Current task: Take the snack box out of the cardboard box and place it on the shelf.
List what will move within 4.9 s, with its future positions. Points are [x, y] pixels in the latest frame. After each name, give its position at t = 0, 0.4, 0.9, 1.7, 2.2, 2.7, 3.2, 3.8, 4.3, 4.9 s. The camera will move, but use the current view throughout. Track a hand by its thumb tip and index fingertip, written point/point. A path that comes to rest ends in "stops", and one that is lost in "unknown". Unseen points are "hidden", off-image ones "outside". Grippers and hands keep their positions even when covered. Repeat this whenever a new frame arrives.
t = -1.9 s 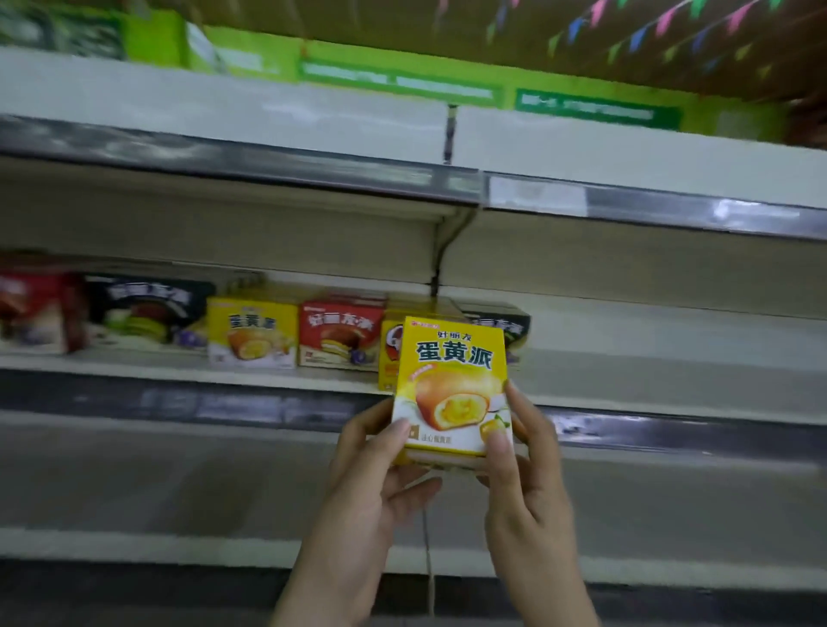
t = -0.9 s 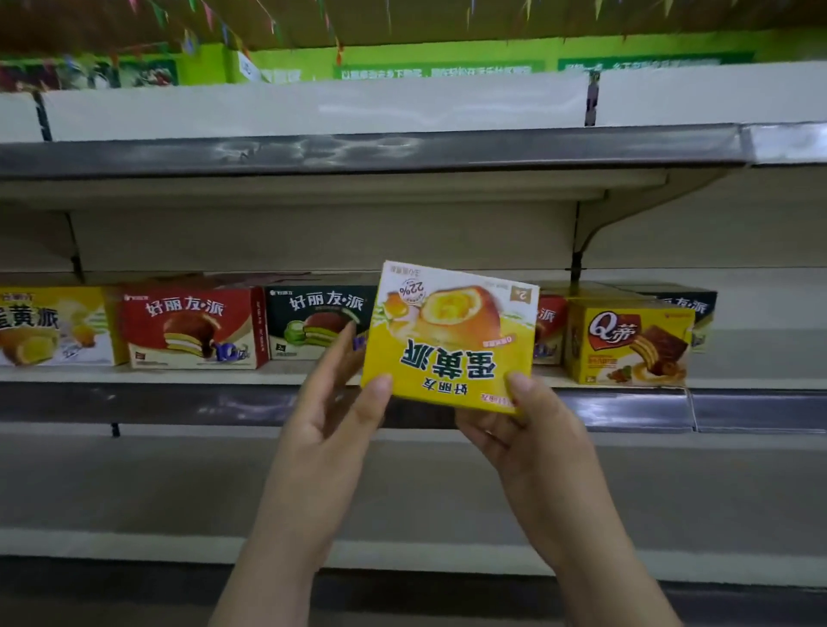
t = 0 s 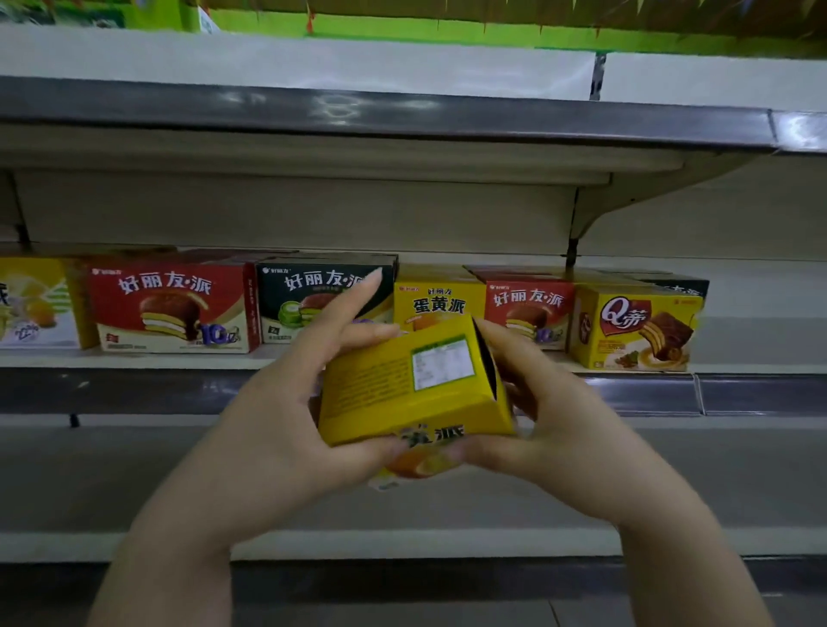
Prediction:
small yellow egg-yolk pie box: [413, 394] [443, 308] [447, 331] [430, 331] stops
yellow Q chocolate cake box: [640, 328] [640, 328] [640, 328] [640, 328] [578, 326] [571, 326] [567, 325] [551, 326] [560, 323] [610, 331]
small dark green pie box: [682, 290] [682, 290] [682, 290] [682, 290] [682, 290] [676, 304] [661, 302] [649, 302] [654, 301] [646, 290]
left hand: [413, 468]/[383, 271] [438, 287]/[401, 241] [442, 317]/[403, 258] [609, 301]/[580, 261] [737, 306]/[658, 303] [683, 300]/[653, 308] [671, 293]/[648, 305] [656, 295]/[625, 304] [692, 295]/[631, 238] [627, 318]/[553, 275]
right hand: [455, 466]/[446, 320] [451, 315]/[459, 289] [455, 313]/[481, 341] [583, 275]/[572, 287] [710, 231]/[697, 251] [667, 272]/[650, 284] [650, 276]/[644, 286] [642, 266]/[624, 285] [654, 251]/[626, 279] [714, 239]/[694, 250]

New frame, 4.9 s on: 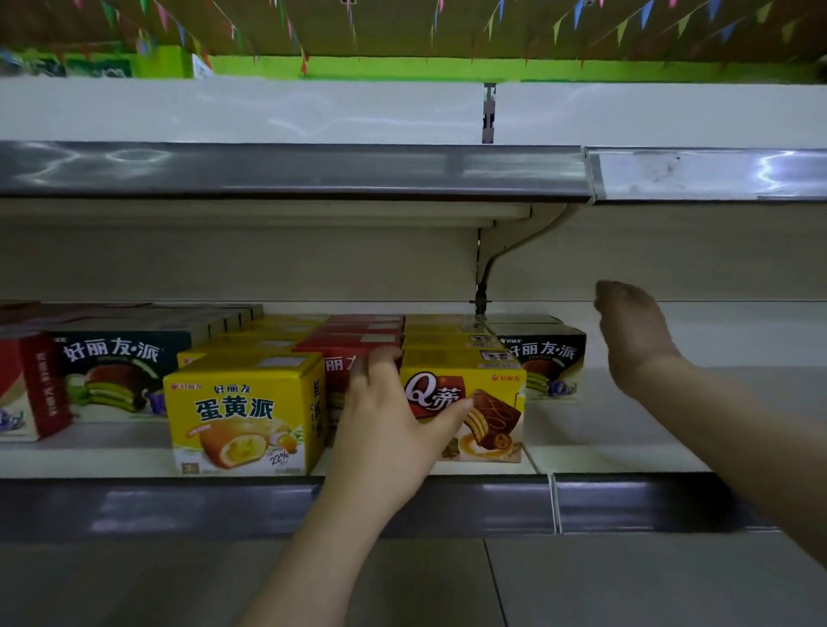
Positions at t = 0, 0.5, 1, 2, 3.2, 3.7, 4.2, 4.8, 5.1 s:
large red chocolate pie box: [28, 385] [28, 385] [28, 385] [28, 385] [28, 385] [28, 385] [28, 385] outside outside
left hand: [473, 398]/[400, 341] [471, 392]/[406, 329] [427, 386]/[375, 304] [182, 401]/[226, 376] [29, 485]/outside outside unknown
right hand: [606, 290]/[595, 300] [486, 342]/[476, 361] [507, 307]/[552, 279] [219, 408]/[274, 374] [217, 410]/[288, 349] outside outside [3, 365]/[53, 342] outside

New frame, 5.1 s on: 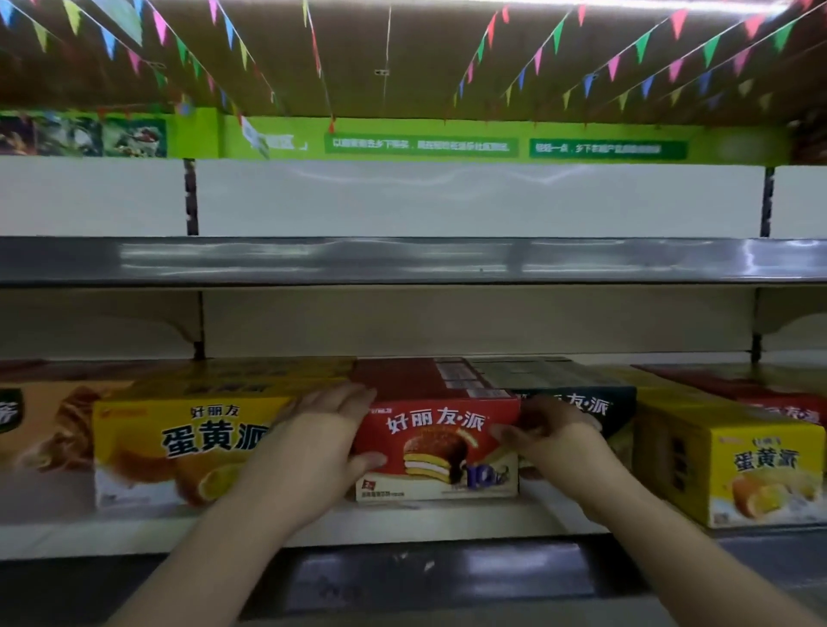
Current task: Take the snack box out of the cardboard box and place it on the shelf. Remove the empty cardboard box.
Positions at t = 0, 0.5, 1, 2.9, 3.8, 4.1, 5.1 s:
large red chocolate pie box: [437, 447] [420, 452] [395, 445] hidden hidden hidden hidden
left hand: [394, 439]/[379, 361] [374, 437]/[359, 402] [312, 401]/[320, 384] outside unknown
right hand: [492, 423]/[503, 410] [481, 441]/[489, 430] [527, 375]/[541, 380] [107, 464]/[184, 373] outside outside unknown

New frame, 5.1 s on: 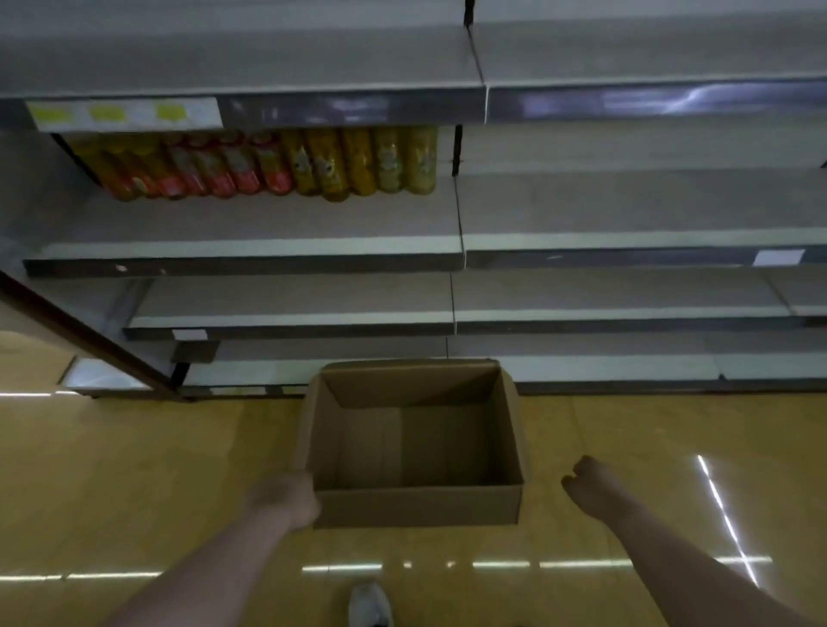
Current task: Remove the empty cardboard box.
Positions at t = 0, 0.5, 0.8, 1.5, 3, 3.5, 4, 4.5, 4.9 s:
open brown cardboard box: [413, 442] [413, 442] [410, 437] [445, 456] outside hidden hidden hidden outside
left hand: [320, 491]/[312, 482] [312, 461]/[297, 464] [320, 459]/[302, 472] [336, 459]/[329, 470] outside outside unknown
right hand: [566, 482]/[576, 478] [514, 464]/[526, 460] [508, 447]/[522, 440] [556, 478]/[557, 479] unknown

